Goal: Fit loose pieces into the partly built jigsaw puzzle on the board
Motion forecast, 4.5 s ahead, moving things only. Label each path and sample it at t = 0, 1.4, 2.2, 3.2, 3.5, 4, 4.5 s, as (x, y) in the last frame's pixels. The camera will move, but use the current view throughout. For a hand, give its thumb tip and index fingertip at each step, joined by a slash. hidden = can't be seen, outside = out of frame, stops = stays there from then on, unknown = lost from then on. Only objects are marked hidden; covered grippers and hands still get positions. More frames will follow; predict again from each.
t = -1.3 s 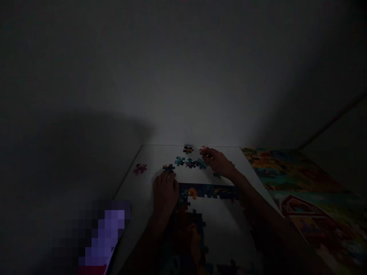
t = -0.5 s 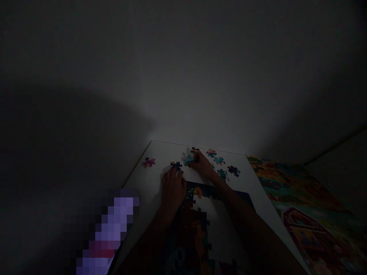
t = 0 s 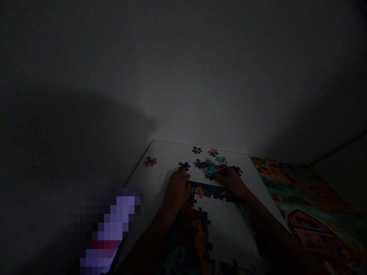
navy and orange puzzle piece: (184, 166) (185, 167) (200, 202) (201, 199) (201, 200) hidden hidden
left hand: (185, 182)/(190, 177) (189, 186)/(194, 184) (190, 186)/(194, 183) (191, 186)/(194, 183) (193, 188)/(197, 183) (197, 195)/(202, 191) (198, 198)/(206, 198)
right hand: (214, 174)/(214, 170) (187, 171)/(188, 165) (206, 202)/(205, 196) (205, 203)/(200, 196) (205, 205)/(199, 195) (206, 204)/(200, 197) (216, 190)/(213, 183)

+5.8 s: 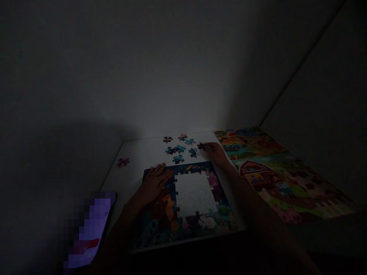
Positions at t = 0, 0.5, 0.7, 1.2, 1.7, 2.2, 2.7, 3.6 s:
left hand: (166, 179)/(171, 172) (162, 179)/(165, 172) (168, 204)/(171, 194) (168, 216)/(172, 202) (168, 219)/(171, 203) (165, 217)/(170, 203) stops

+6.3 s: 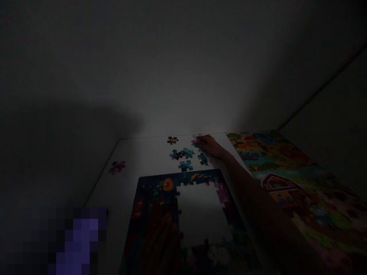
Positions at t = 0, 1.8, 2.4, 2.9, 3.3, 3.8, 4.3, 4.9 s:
teal and purple puzzle piece: (176, 154) (176, 154) (176, 154) (179, 150) (186, 155) (193, 205) (192, 210) (192, 213)
right hand: (198, 144)/(195, 139) (202, 148)/(198, 147) (175, 157)/(179, 152) (178, 154)/(181, 148) (188, 157)/(191, 152) (199, 207)/(188, 196) (205, 213)/(185, 199) (196, 213)/(186, 203)

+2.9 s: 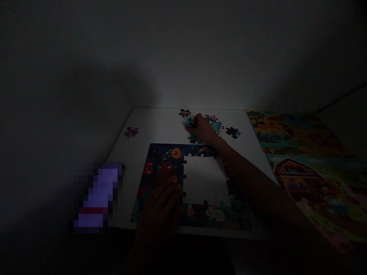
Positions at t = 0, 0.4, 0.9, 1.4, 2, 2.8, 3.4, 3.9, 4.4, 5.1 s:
teal and purple puzzle piece: (189, 124) (197, 128) (196, 175) (196, 179) (195, 182) (195, 181) (203, 180) (216, 162) (247, 147) (246, 147)
right hand: (188, 129)/(192, 123) (198, 131)/(202, 127) (202, 177)/(194, 166) (207, 183)/(190, 168) (199, 181)/(190, 171) (200, 181)/(189, 168) (205, 178)/(198, 172) (216, 160)/(210, 154) (244, 143)/(240, 138) (215, 138)/(220, 134)

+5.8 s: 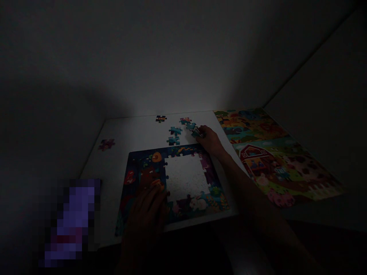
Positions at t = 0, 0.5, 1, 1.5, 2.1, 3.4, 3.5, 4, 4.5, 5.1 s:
teal patterned puzzle piece: (197, 133) (185, 155) (183, 158) (180, 163) (170, 189) (171, 191) (171, 191) (170, 192) (171, 193) (174, 190)
right hand: (196, 137)/(196, 132) (187, 153)/(185, 148) (186, 154)/(187, 150) (183, 159)/(185, 154) (172, 188)/(169, 184) (175, 189)/(170, 187) (175, 188)/(170, 186) (173, 189)/(168, 188) (173, 188)/(169, 188) (215, 132)/(211, 130)

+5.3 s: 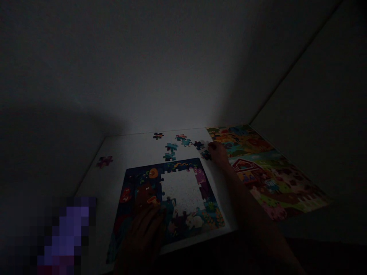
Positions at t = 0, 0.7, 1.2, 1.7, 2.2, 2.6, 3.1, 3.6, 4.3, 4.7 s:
light blue puzzle piece: (186, 142) (186, 142) (186, 143) (191, 148) (196, 148) (192, 149) (186, 156) (176, 184) (176, 188) (182, 194)
left hand: (159, 228)/(165, 213) (163, 208)/(165, 200) (159, 210)/(166, 202) (161, 210)/(167, 205) stops
right hand: (210, 147)/(207, 145) (203, 149)/(200, 147) (186, 146)/(186, 140) (191, 151)/(192, 144) (193, 152)/(198, 146) (193, 147)/(199, 147) (186, 155)/(192, 155) (178, 184)/(178, 175) (177, 188)/(171, 185) (182, 194)/(180, 188)

